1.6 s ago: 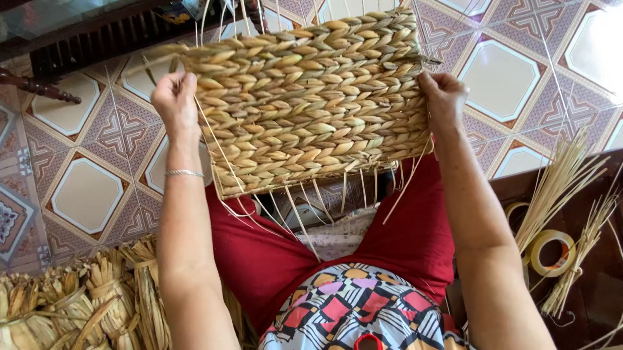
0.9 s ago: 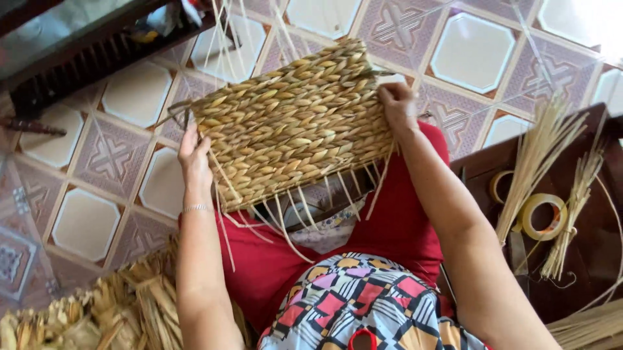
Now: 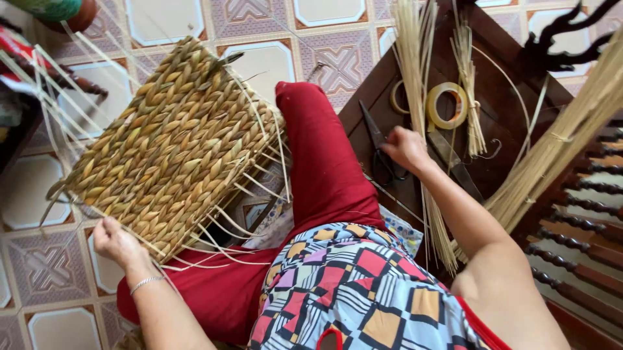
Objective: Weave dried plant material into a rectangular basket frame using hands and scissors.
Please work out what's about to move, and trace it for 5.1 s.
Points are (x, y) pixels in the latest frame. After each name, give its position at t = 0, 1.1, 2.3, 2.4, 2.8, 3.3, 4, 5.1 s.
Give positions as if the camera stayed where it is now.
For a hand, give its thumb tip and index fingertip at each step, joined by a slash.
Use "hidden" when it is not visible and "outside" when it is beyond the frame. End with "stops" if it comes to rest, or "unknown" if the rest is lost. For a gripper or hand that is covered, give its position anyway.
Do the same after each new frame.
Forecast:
woven rectangular basket with yellow wire frame: (175, 151) (163, 149) stops
large black scissors: (380, 151) (366, 127) (280, 156) (280, 155) (276, 156) (279, 155) (303, 150) (290, 156)
left hand: (106, 218)/(109, 214) (119, 178)/(75, 175) (213, 159)/(210, 160) (214, 159)/(212, 160) (215, 160)/(214, 158) (200, 155)/(200, 152) (246, 153)/(238, 155) (235, 167)/(229, 169)
right hand: (384, 147)/(393, 140) (372, 145)/(373, 112) (305, 168)/(279, 140) (304, 168)/(280, 140) (302, 169)/(275, 140) (301, 167)/(281, 140) (329, 161)/(305, 134) (314, 166)/(287, 141)

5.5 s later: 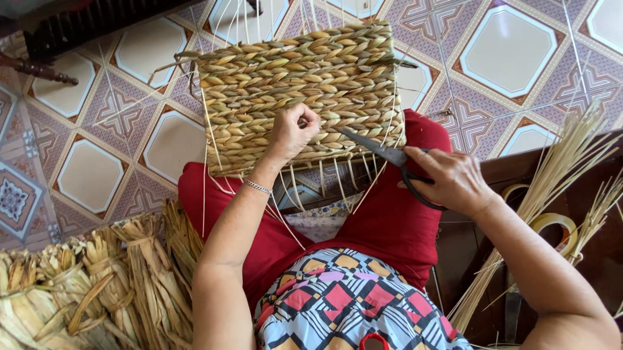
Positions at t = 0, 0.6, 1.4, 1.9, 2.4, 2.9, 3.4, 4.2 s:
large black scissors: (396, 157) (414, 138) (465, 152) (425, 120) (417, 128) (431, 133) (423, 120) (415, 107)
left hand: (319, 119)/(317, 121) (357, 106)/(355, 107) (362, 81)/(363, 79) (366, 82)/(364, 81) (360, 73)/(358, 74) (381, 76)/(380, 79) (375, 72)/(374, 68) (312, 43)/(308, 35)
right hand: (408, 183)/(408, 148) (427, 163)/(429, 129) (460, 176)/(464, 142) (434, 146)/(440, 114) (426, 151)/(431, 121) (435, 159)/(447, 126) (430, 144)/(437, 112) (416, 134)/(426, 102)

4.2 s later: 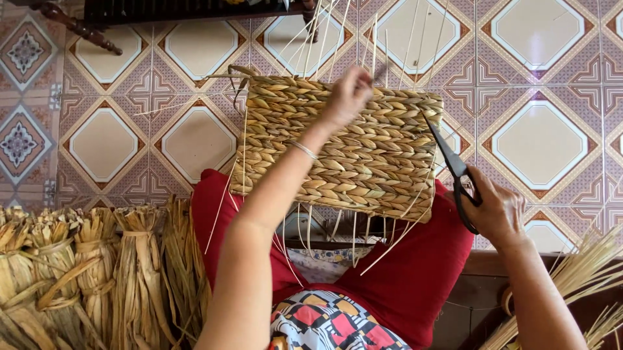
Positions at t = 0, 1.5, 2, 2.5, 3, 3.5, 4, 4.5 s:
woven rectangular basket with yellow wire frame: (337, 146) (317, 128) (323, 125) (329, 136) (328, 125) (343, 113) (350, 158) (339, 165)
large black scissors: (456, 168) (368, 154) (412, 142) (449, 99) (496, 92) (549, 106) (532, 159) (507, 199)
left hand: (373, 90)/(371, 82) (247, 102)/(240, 119) (234, 99)/(235, 95) (247, 96)/(241, 107) (216, 74)/(218, 87) (169, 96)/(187, 105) (220, 174)/(225, 151) (218, 207)/(207, 168)
right hand: (451, 193)/(466, 166) (378, 176)/(378, 147) (403, 155)/(416, 132) (437, 106)/(455, 100) (490, 90)/(486, 94) (558, 105)/(533, 100) (510, 175)/(502, 161) (460, 207)/(476, 188)

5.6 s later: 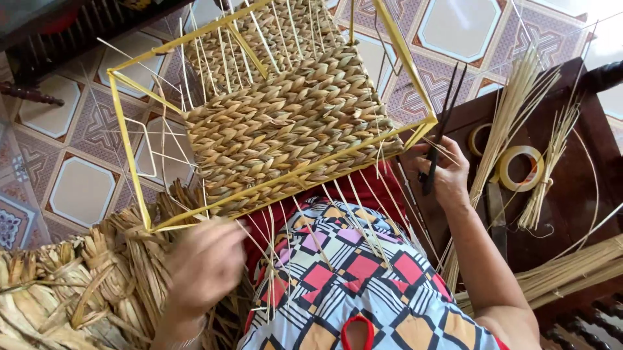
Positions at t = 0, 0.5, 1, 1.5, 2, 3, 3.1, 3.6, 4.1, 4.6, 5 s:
large black scissors: (438, 138) (465, 214) (420, 186) (414, 184) (421, 194) (394, 177) (392, 178) (393, 180) (395, 179) (400, 187) (399, 188)
left hand: (238, 242)/(239, 234) (345, 149)/(351, 140) (363, 146)/(360, 144) (366, 150)/(366, 147) (335, 115)/(335, 118) (354, 137)/(354, 136) (354, 138)/(354, 136) (351, 130)/(348, 132) (345, 124)/(344, 125) (334, 128)/(332, 131) (336, 126)/(334, 128)
right hand: (419, 158)/(430, 138) (462, 235)/(459, 205) (418, 210)/(433, 178) (414, 205)/(426, 177) (414, 213)/(430, 185) (407, 208)/(413, 171) (414, 209)/(409, 171) (420, 204)/(409, 173) (395, 205)/(410, 173) (400, 199)/(401, 199) (397, 200)/(402, 184)

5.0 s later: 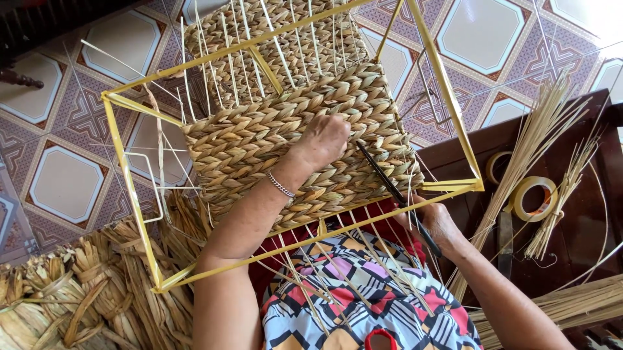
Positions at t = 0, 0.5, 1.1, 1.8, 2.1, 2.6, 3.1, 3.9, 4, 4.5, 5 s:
large black scissors: (400, 200) (407, 202) (411, 199) (411, 199) (389, 187) (348, 169) (349, 172) (343, 169) (343, 169) (348, 160) (334, 146)
left hand: (340, 134)/(338, 136) (352, 140)/(352, 134) (362, 128)/(365, 134) (366, 130)/(368, 135) (297, 137)/(295, 128) (294, 136)/(287, 139) (295, 129)/(286, 134) (296, 134)/(290, 140) (295, 133)/(289, 140) (299, 125)/(291, 120) (283, 95)/(283, 92)
right hand: (398, 213)/(403, 196) (404, 217)/(402, 213) (410, 217)/(410, 215) (413, 219)/(414, 203) (393, 210)/(393, 193) (351, 197)/(361, 161) (352, 198)/(359, 160) (350, 195)/(356, 156) (351, 193)/(354, 156) (344, 189)/(357, 158) (332, 172)/(348, 138)

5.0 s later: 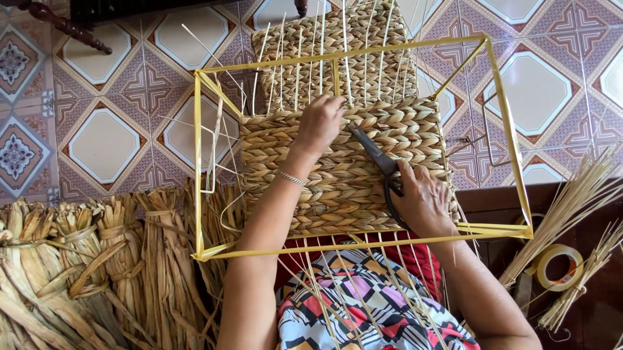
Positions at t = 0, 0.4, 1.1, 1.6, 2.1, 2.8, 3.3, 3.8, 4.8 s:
large black scissors: (386, 165) (385, 159) (368, 153) (358, 159) (332, 149) (338, 150) (345, 156) (366, 183) (379, 179)
left hand: (345, 106)/(346, 103) (340, 108)/(343, 108) (324, 108)/(324, 109) (291, 214)/(296, 207) (185, 217)/(193, 217) (286, 119)/(284, 123) (245, 117)/(245, 123) (222, 191)/(224, 194) (224, 185)/(199, 170)
right hand: (379, 189)/(401, 161) (379, 182)/(400, 156) (367, 176)/(379, 143) (360, 184)/(367, 150) (342, 170)/(341, 138) (344, 173)/(347, 140) (353, 175)/(352, 145) (376, 207)/(375, 176) (386, 204)/(387, 175)

